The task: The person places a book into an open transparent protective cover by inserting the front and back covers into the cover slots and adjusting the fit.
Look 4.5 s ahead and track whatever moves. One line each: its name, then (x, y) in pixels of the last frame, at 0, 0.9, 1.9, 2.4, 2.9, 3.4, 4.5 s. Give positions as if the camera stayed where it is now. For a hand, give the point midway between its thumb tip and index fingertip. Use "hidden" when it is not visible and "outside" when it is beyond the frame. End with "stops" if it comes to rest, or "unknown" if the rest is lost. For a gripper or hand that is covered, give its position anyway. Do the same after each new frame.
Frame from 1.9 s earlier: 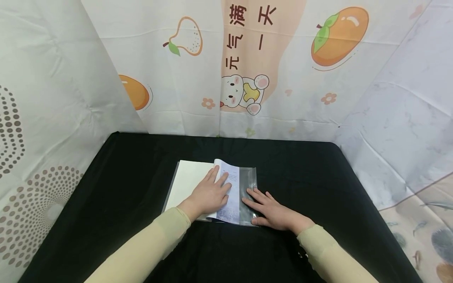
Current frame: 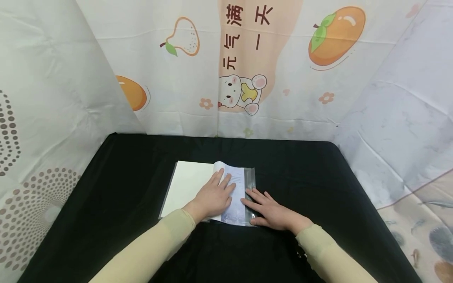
left hand: (237, 192) (237, 193) (230, 195) (221, 200) (215, 207) (216, 208) unknown

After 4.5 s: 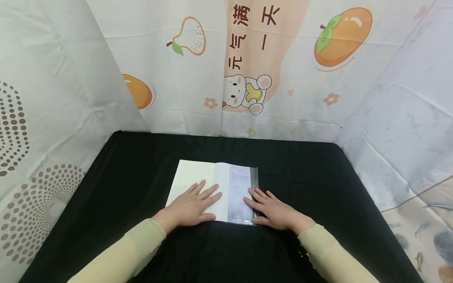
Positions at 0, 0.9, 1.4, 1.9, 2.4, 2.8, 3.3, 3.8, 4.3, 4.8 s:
transparent plastic book cover: (245, 194) (245, 192) (245, 191) (245, 190) (245, 189) (246, 189) (246, 188) (247, 187) (246, 184) (245, 181)

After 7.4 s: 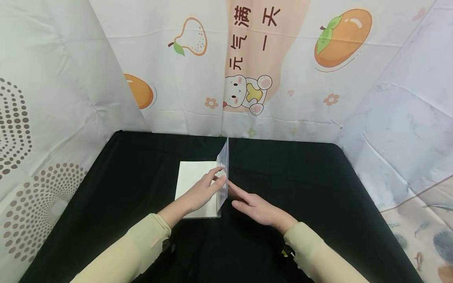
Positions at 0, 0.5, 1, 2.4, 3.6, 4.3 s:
transparent plastic book cover: (223, 176) (220, 176) (216, 176) (218, 183) (212, 187) (209, 191)
left hand: (228, 173) (228, 174) (223, 175) (218, 181) (205, 185) (198, 187)
right hand: (234, 193) (231, 196) (230, 201) (234, 204) (233, 211) (233, 211)

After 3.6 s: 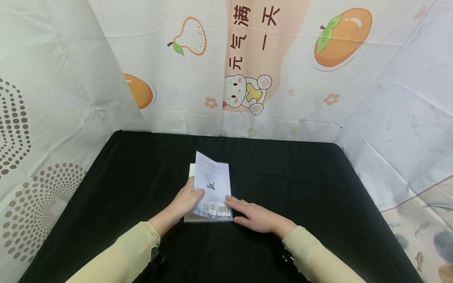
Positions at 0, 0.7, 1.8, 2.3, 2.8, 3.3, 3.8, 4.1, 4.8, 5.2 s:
left hand: (205, 185) (198, 187) (198, 190) (198, 190) (199, 191) (199, 191) (200, 191) (203, 192) (213, 197) (214, 196)
right hand: (232, 211) (233, 211) (239, 195) (238, 200) (236, 203) (235, 203) (235, 201) (235, 199) (237, 193) (237, 191)

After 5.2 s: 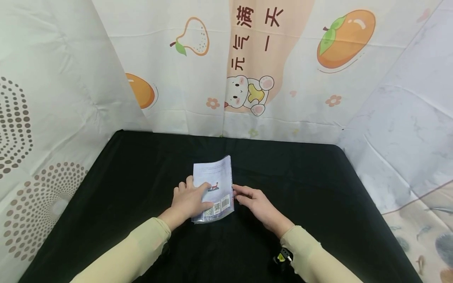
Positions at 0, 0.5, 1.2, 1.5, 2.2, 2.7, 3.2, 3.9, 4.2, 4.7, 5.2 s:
paperback book with deer illustration: (213, 190) (211, 190) (209, 190) (207, 189) (207, 188) (208, 187) (210, 185) (225, 182) (229, 177) (229, 181) (229, 185)
transparent plastic book cover: (213, 190) (211, 190) (209, 190) (207, 189) (207, 188) (208, 187) (210, 185) (225, 182) (229, 177) (229, 181) (229, 185)
left hand: (215, 197) (216, 199) (221, 193) (221, 193) (218, 197) (218, 197) (215, 192) (226, 188) (225, 183) (222, 184) (219, 186)
right hand: (239, 192) (235, 192) (232, 192) (227, 194) (226, 193) (226, 192) (225, 188) (237, 180) (244, 176) (244, 180) (246, 182)

